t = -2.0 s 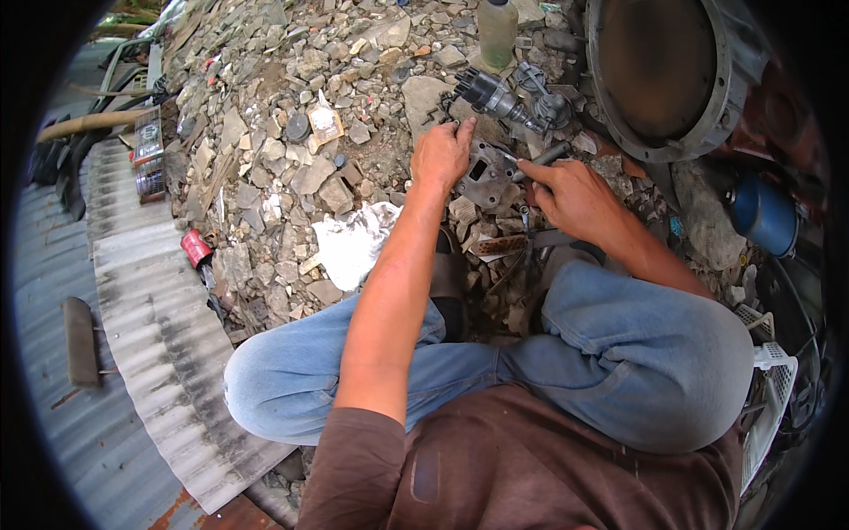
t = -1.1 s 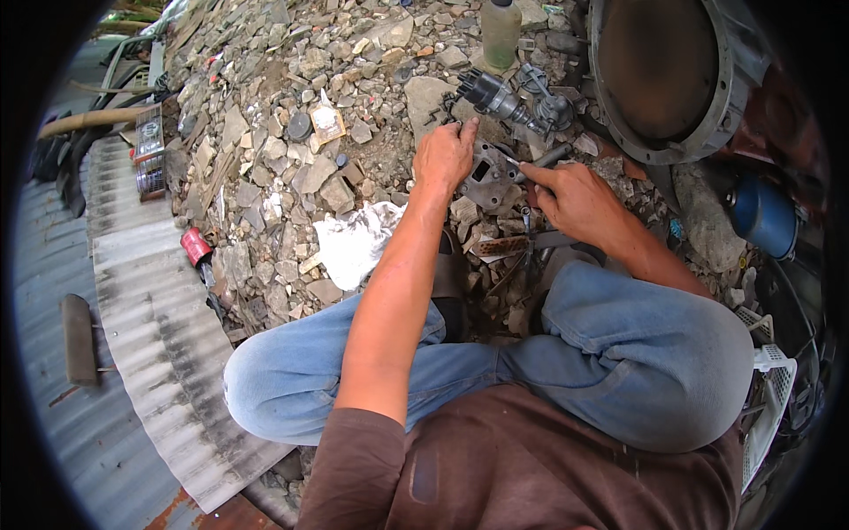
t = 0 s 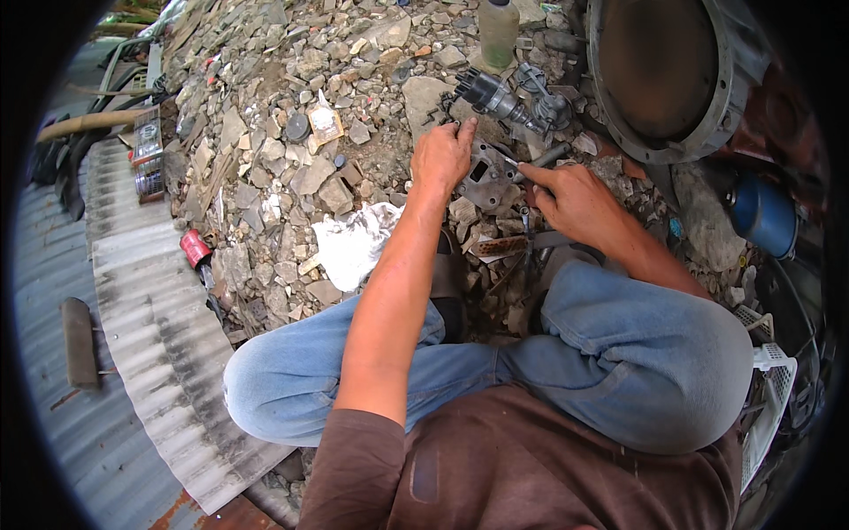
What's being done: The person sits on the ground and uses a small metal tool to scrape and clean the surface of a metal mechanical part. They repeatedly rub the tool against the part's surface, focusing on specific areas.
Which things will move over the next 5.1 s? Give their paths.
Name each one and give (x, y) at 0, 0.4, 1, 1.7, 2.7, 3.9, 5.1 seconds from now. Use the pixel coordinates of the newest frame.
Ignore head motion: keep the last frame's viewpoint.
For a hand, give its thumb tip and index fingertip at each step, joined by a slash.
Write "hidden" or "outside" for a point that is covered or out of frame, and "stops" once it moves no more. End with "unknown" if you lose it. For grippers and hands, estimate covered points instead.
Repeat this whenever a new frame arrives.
small metal scraper blade: (515, 163) (510, 158) (507, 154) (508, 159) (545, 128) (532, 168) (506, 151)
left hand: (471, 119)/(458, 140) (471, 119)/(459, 139) (471, 117)/(458, 138) (472, 119)/(460, 140) (454, 118)/(445, 147) (447, 125)/(435, 155) (455, 131)/(450, 158)
right hand: (539, 187)/(524, 165) (537, 186)/(520, 166) (536, 187)/(518, 165) (535, 188)/(518, 166) (558, 167)/(558, 132) (552, 192)/(540, 161) (537, 189)/(524, 161)

